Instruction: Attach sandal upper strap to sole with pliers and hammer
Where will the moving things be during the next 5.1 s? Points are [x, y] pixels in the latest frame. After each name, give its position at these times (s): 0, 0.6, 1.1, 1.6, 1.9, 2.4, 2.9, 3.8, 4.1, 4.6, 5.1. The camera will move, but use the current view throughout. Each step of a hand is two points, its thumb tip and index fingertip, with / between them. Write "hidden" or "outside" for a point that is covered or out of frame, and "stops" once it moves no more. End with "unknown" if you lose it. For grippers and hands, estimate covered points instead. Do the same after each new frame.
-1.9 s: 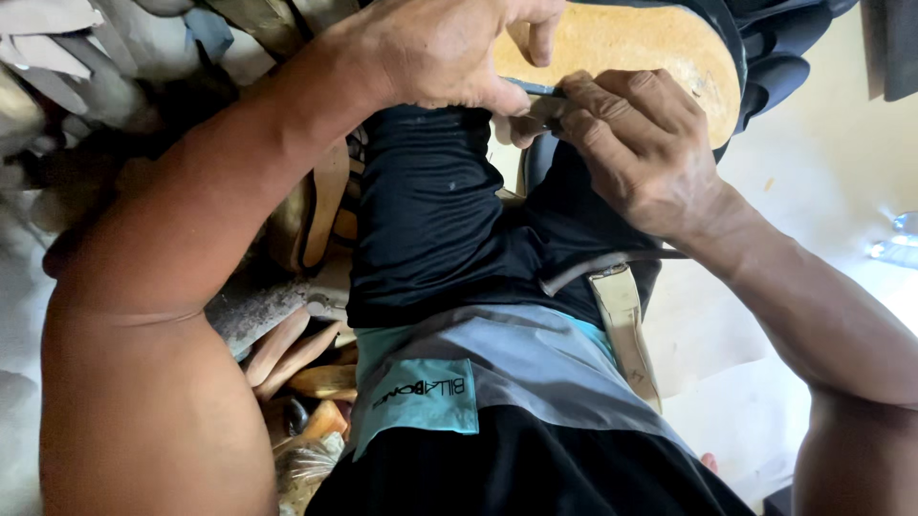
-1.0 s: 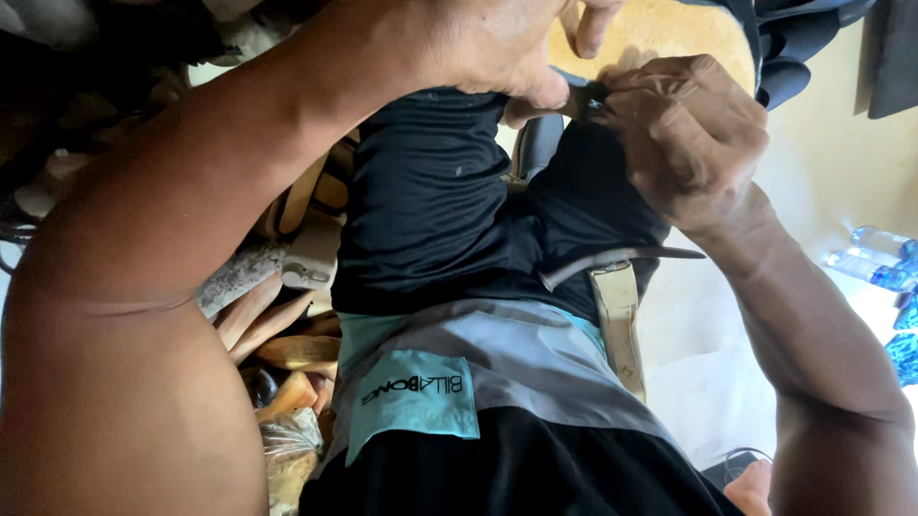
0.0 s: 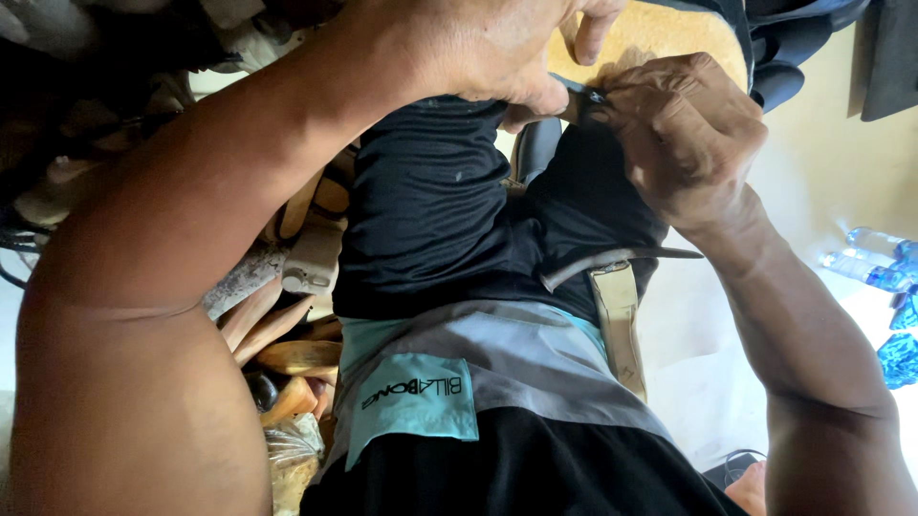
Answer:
black sandal upper and tan sole on wooden last: [620, 34] [619, 40] [631, 42] [639, 39] [639, 40] [638, 52] [632, 61] [668, 115] [651, 105] [645, 89] [641, 77]
left hand: [526, 118]/[577, 55] [539, 121]/[578, 61] [543, 110]/[578, 56] [527, 123]/[579, 58] [526, 128]/[578, 60] [561, 118]/[574, 76] [564, 128]/[585, 77] [605, 145]/[635, 97] [587, 166]/[624, 91] [604, 143]/[619, 80] [605, 133]/[615, 73]
right hand: [617, 85]/[607, 105] [612, 92]/[615, 104] [624, 99]/[623, 107] [608, 95]/[623, 95] [617, 91]/[622, 96] [600, 106]/[655, 98] [583, 96]/[666, 79] [663, 78]/[671, 9] [668, 53]/[662, 28] [683, 37]/[680, 46] [683, 6]/[668, 15]

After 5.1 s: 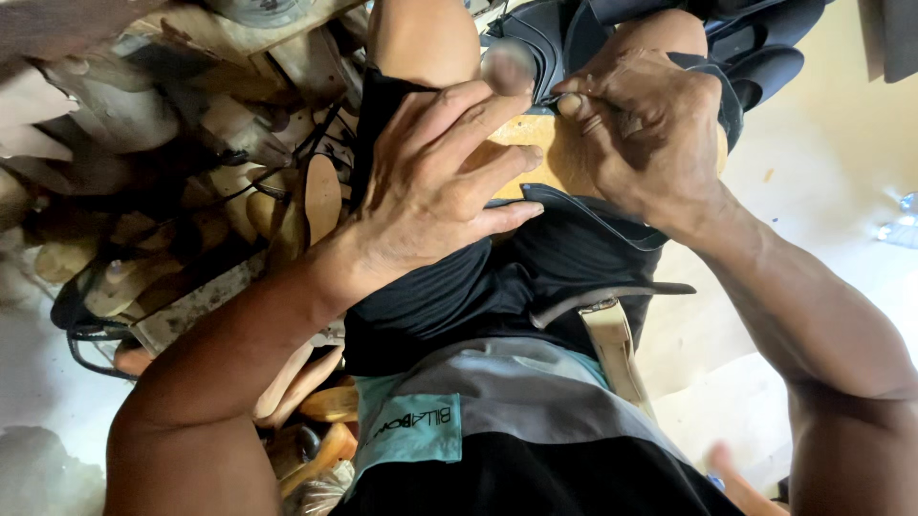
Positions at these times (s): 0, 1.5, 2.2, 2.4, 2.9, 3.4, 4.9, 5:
black sandal upper and tan sole on wooden last: [552, 152] [552, 157] [596, 194] [602, 180] [605, 178] [578, 156] [575, 203] [564, 211]
hammer with pale wooden handle: [611, 338] [611, 338] [611, 338] [611, 338] [725, 260] [667, 216] [595, 354] [595, 354]
left hand: [539, 197]/[524, 156] [534, 206]/[515, 145] [556, 244]/[533, 160] [506, 178]/[521, 146] [502, 145]/[494, 105] [478, 141]/[467, 99] [456, 233]/[461, 177] [440, 243]/[455, 190]
right hand: [570, 92]/[563, 97] [590, 144]/[550, 109] [614, 314]/[634, 161] [616, 360]/[666, 286] [657, 328]/[688, 302] [621, 248]/[669, 234] [779, 246]/[721, 243] [782, 225]/[701, 231]

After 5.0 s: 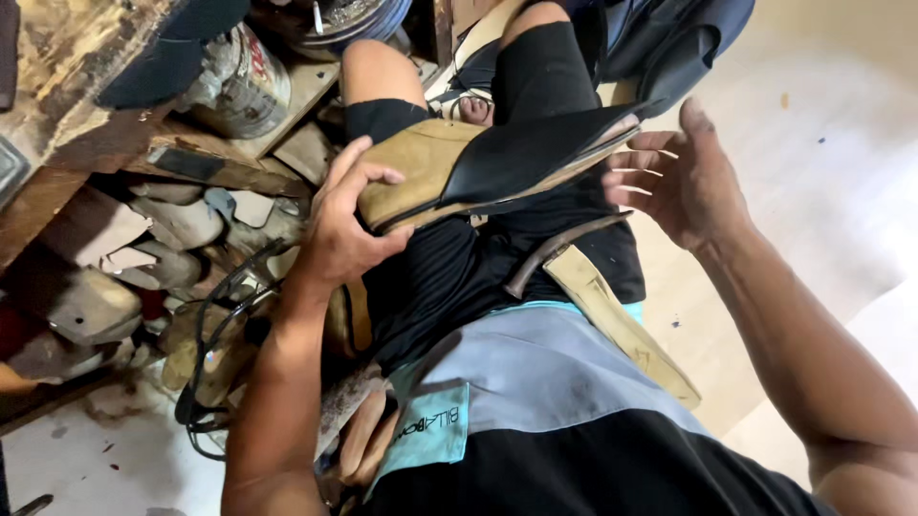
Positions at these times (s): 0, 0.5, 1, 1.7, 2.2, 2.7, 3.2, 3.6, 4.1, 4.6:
black sandal upper and tan sole on wooden last: [495, 165] [512, 107] [509, 116] [513, 103] [513, 105] [483, 124] [359, 60] [435, 139] [404, 140] [388, 137]
left hand: [403, 226]/[396, 178] [425, 213]/[405, 149] [490, 152]/[467, 104] [485, 133]/[469, 111] [481, 129]/[471, 110] [545, 125]/[576, 36] [357, 80]/outside [416, 112]/[418, 59] [375, 120]/[355, 49] [362, 123]/[379, 73]
right hand: [690, 95]/[636, 139] [618, 76]/[625, 56] [617, 69]/[623, 78] [613, 62]/[628, 77] [616, 69]/[629, 86] [617, 42]/[665, 79] [508, 105]/outside [441, 133]/[444, 49] outside outside

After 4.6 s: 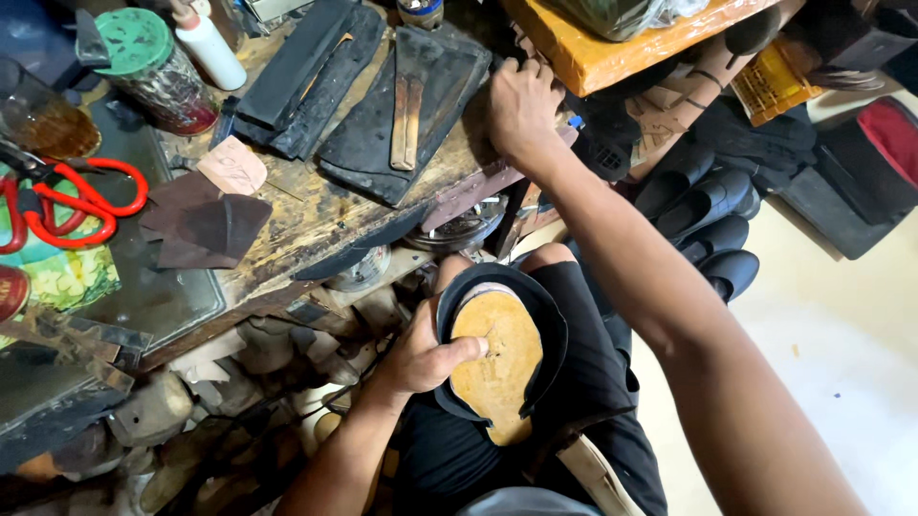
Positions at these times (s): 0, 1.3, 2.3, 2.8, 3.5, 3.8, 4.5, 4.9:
black sandal upper and tan sole on wooden last: [498, 351] [625, 286] [653, 363] [645, 364] [602, 351] [600, 357] [599, 383] [569, 361]
black metal pliers: hidden [734, 412] [743, 406] [682, 412] [639, 350] [649, 365] [625, 357] [621, 365]
left hand: [484, 339]/[500, 305] [618, 286]/[640, 243] [617, 366]/[698, 337] [619, 366]/[695, 353] [597, 350]/[634, 300] [595, 349]/[615, 287] [631, 385]/[615, 261] [591, 317]/[601, 308]
right hand: [506, 93]/[514, 84] [685, 430]/[685, 420] [710, 429]/[703, 467] [652, 424]/[657, 447] [626, 370]/[610, 376] [632, 389]/[653, 423] [624, 386]/[606, 390] [624, 380]/[624, 403]

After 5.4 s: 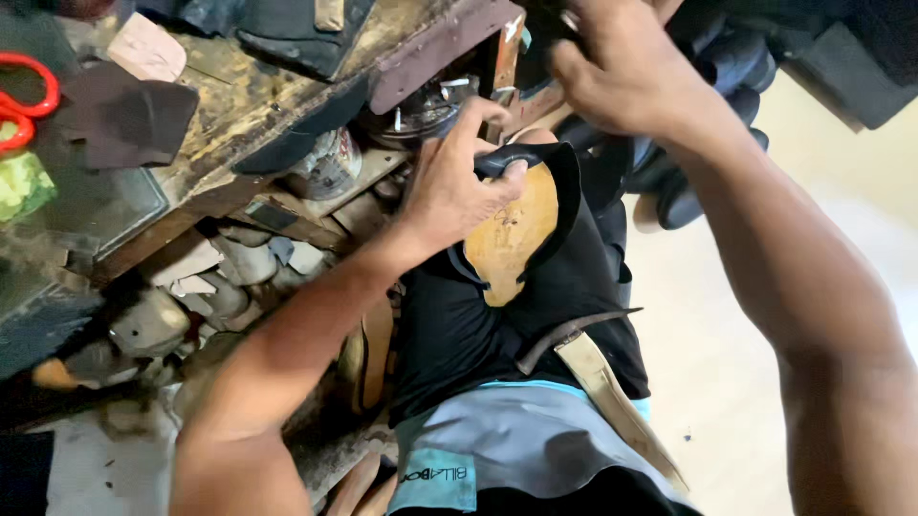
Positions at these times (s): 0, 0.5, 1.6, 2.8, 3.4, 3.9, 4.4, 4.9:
black sandal upper and tan sole on wooden last: [509, 222] [497, 205] [564, 235] [578, 218] [494, 259] [478, 262] [476, 263] [495, 251]
hammer with pale wooden handle: [600, 380] [600, 380] [718, 245] hidden [628, 367] stops
black metal pliers: [571, 22] hidden hidden outside stops
left hand: [526, 171]/[522, 125] [490, 232]/[469, 178] [594, 217]/[574, 209] [540, 168]/[543, 153] [455, 261]/[466, 217] [415, 220]/[423, 217] [409, 224]/[411, 235] [423, 207]/[424, 217]
right hand: [561, 57]/[540, 6] [600, 77]/[600, 100] [699, 274]/[717, 246] [589, 319]/[598, 290] [557, 227]/[541, 215] [534, 222]/[539, 220] [543, 220]/[547, 222] [555, 197]/[561, 206]

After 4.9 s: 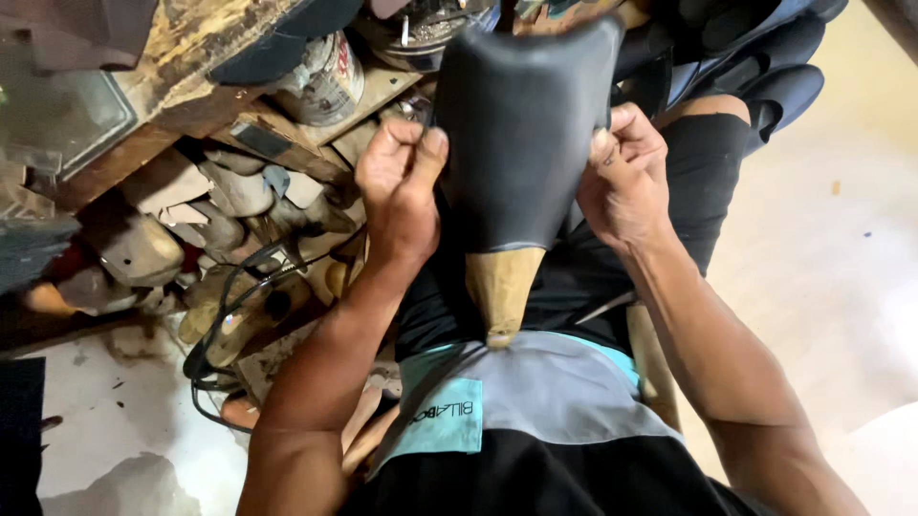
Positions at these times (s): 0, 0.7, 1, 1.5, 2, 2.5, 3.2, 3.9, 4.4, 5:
black sandal upper and tan sole on wooden last: [514, 186] [529, 343] [522, 364] [535, 354] [582, 357] [617, 142] [565, 95] [574, 93] [532, 95] [587, 94]
black metal pliers: outside outside outside outside outside outside outside outside outside [784, 77]
left hand: [433, 129]/[434, 141] [438, 334]/[437, 327] [456, 370]/[447, 377] [467, 371]/[489, 396] [559, 394]/[569, 407] [670, 207]/[639, 238] [628, 152]/[650, 126] [591, 121]/[614, 15] [604, 104]/[619, 49] [608, 99]/[654, 42]
right hand: [590, 124]/[595, 136] [622, 305]/[627, 316] [602, 381]/[595, 357] [593, 357]/[597, 321] [641, 330]/[635, 356] [682, 122]/[618, 88] [632, 108]/[580, 78] [629, 86]/[615, 51] outside [732, 97]/[725, 93]

